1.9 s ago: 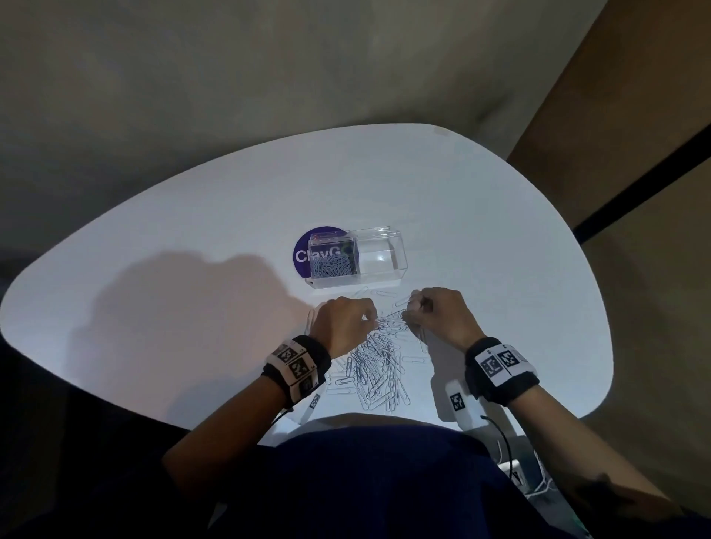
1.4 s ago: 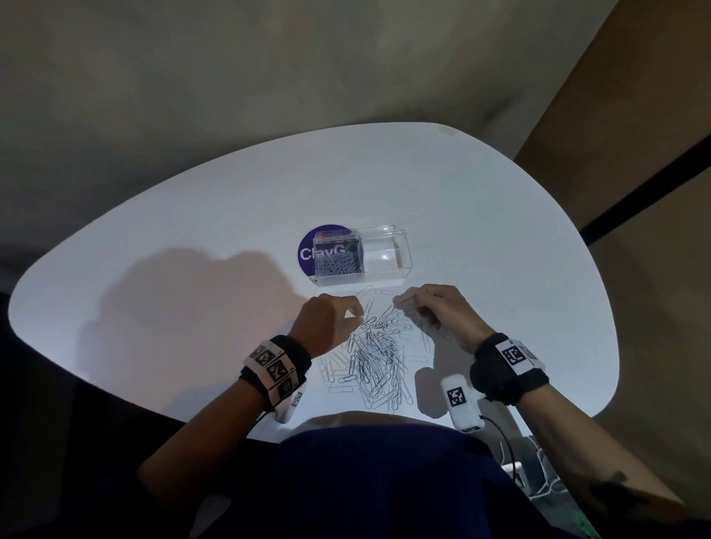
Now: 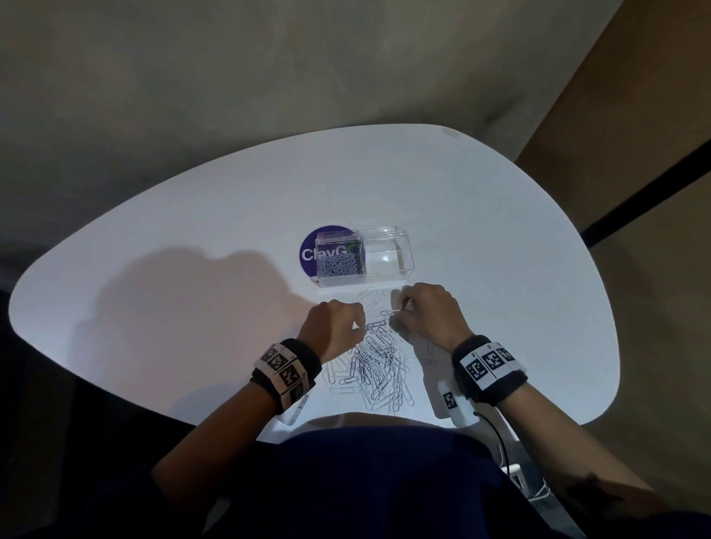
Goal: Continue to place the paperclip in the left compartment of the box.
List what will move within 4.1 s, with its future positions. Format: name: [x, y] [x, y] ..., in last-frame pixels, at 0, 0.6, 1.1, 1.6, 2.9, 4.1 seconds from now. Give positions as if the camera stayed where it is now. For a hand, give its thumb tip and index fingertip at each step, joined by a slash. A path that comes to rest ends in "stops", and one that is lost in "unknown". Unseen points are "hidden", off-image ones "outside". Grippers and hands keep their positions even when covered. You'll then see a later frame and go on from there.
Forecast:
bunch of dark paperclips: [405, 303] [386, 318] [404, 301] hidden hidden [434, 314]
left hand: [363, 326]/[361, 323] [346, 312]/[340, 314] [353, 312]/[355, 325] [364, 324]/[358, 326] [377, 346]/[378, 342] [353, 333]/[344, 335]
right hand: [401, 321]/[405, 316] [381, 326]/[379, 331] [399, 311]/[387, 309] [385, 311]/[391, 318] [391, 358]/[390, 351] [408, 329]/[411, 330]

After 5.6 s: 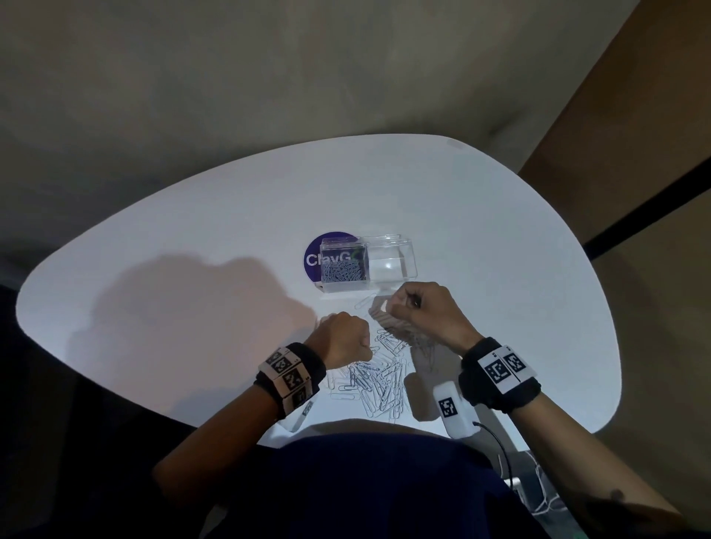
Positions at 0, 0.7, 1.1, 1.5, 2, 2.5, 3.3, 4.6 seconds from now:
bunch of dark paperclips: [413, 300] [335, 249] [345, 254] hidden hidden hidden hidden hidden
bunch of dark paperclips: hidden hidden hidden hidden hidden [452, 326] [445, 333] [397, 333]
left hand: [368, 351]/[362, 349] [375, 350]/[363, 350] [328, 283]/[326, 289] [345, 260]/[351, 267] [362, 302]/[370, 304] [380, 345]/[377, 339] [342, 339]/[347, 344] [339, 320]/[342, 323]
right hand: [389, 308]/[394, 310] [338, 258]/[335, 260] [360, 253]/[336, 259] [421, 276]/[402, 274] [444, 340]/[442, 336] [436, 338]/[446, 338] [438, 325]/[425, 322] [395, 345]/[394, 344]

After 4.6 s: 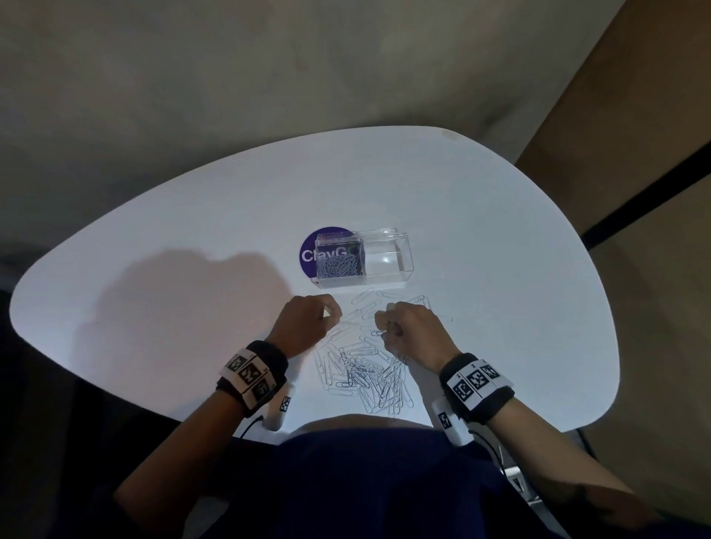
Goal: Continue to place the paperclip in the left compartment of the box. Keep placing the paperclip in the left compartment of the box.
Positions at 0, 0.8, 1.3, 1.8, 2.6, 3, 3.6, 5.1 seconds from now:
bunch of dark paperclips: [394, 328] [389, 328] [410, 331] [380, 348] [401, 328] [406, 330] [425, 323] [396, 332]
left hand: [336, 315]/[338, 319] [333, 349]/[336, 338] [343, 325]/[342, 323] [351, 349]/[351, 343] [336, 326]/[331, 330] [332, 332]/[338, 329] [346, 346]/[343, 343] [348, 376]/[338, 366]
right hand: [392, 340]/[392, 339] [386, 344]/[397, 341] [395, 325]/[383, 327] [368, 369]/[378, 363] [392, 319]/[394, 332] [391, 323]/[377, 325] [398, 332]/[411, 342] [364, 321]/[364, 329]

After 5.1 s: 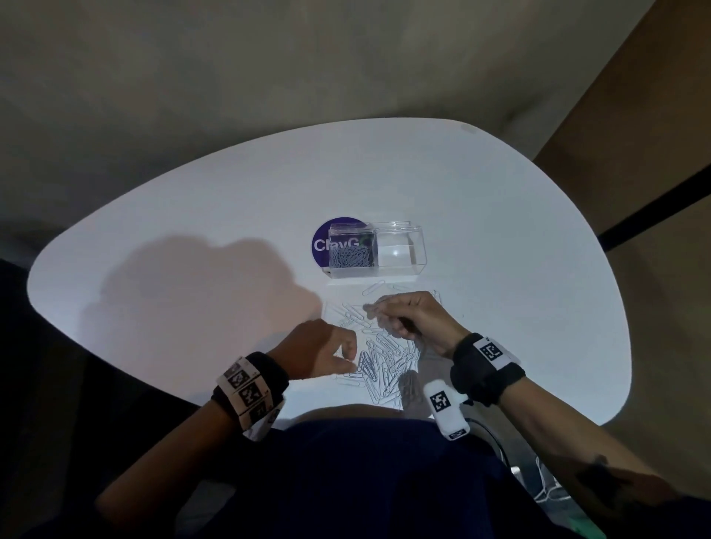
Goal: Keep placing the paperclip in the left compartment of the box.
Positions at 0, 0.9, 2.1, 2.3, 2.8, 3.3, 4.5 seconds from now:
bunch of dark paperclips: [407, 325] [394, 331] [396, 326] [380, 339] [395, 330] [401, 328] [393, 336]
left hand: [357, 366]/[347, 355] [342, 335]/[347, 328] [349, 310]/[331, 320] [354, 326]/[336, 326] [349, 330]/[345, 322] [341, 318]/[338, 324] [339, 329]/[337, 329]
right hand: [375, 312]/[375, 320] [383, 344]/[380, 334] [374, 346]/[379, 339] [366, 364]/[370, 348] [376, 346]/[393, 339] [390, 335]/[397, 347] [385, 350]/[390, 349]

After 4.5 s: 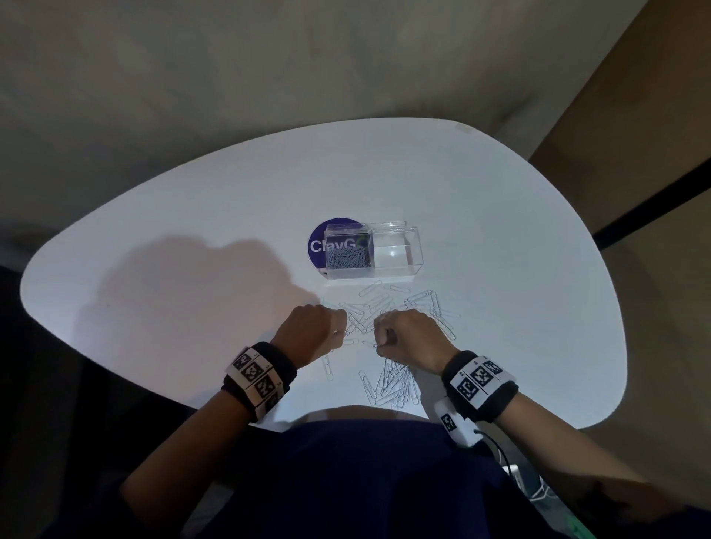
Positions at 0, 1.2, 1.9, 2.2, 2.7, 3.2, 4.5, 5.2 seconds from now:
bunch of dark paperclips: [390, 337] [408, 339] [412, 333] [411, 341] [402, 332] [386, 334] [395, 287] [341, 247]
left hand: [337, 330]/[334, 330] [334, 321]/[339, 317] [380, 354]/[379, 337] [374, 338]/[370, 340] [345, 332]/[354, 334] [345, 323]/[350, 323] [343, 239]/[359, 238] [296, 307]/[312, 302]
right hand: [382, 351]/[388, 349] [383, 349]/[398, 361] [398, 353]/[403, 343] [400, 367]/[411, 349] [388, 340]/[386, 340] [375, 350]/[380, 341] [374, 278]/[374, 291] [350, 247]/[343, 254]

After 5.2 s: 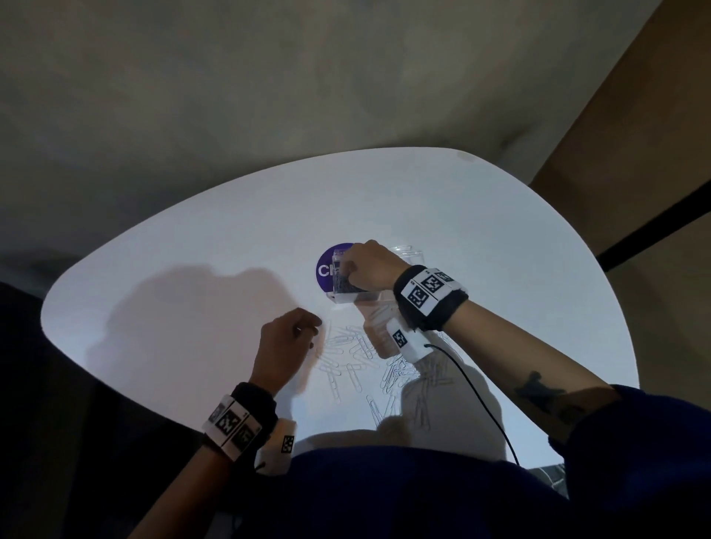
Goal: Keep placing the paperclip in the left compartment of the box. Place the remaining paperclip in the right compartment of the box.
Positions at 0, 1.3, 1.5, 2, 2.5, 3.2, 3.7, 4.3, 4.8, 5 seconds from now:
pile of white paperclips: [372, 365] [399, 344] [400, 336] [401, 338] [392, 342] [395, 354] stops
bunch of white paperclips: hidden hidden hidden hidden hidden [416, 327] [408, 252] [410, 277] stops
bunch of white paperclips: hidden hidden hidden hidden hidden [378, 333] [365, 320] [400, 261] [405, 267] [403, 278]
left hand: [304, 332]/[320, 326] [386, 424]/[390, 406] [388, 392]/[387, 379] [368, 360]/[362, 362] [388, 375]/[376, 320] [371, 337]/[376, 328] [372, 326]/[373, 321] [398, 264]/[401, 259] [396, 262]/[401, 269] [346, 307]/[335, 311]
right hand: [357, 272]/[350, 279] [418, 431]/[412, 419] [400, 398]/[392, 384] [382, 400]/[409, 382] [405, 373]/[413, 321] [425, 337]/[414, 330] [417, 262]/[415, 263] [437, 266]/[430, 271] [437, 371]/[441, 341] [439, 381]/[434, 345]

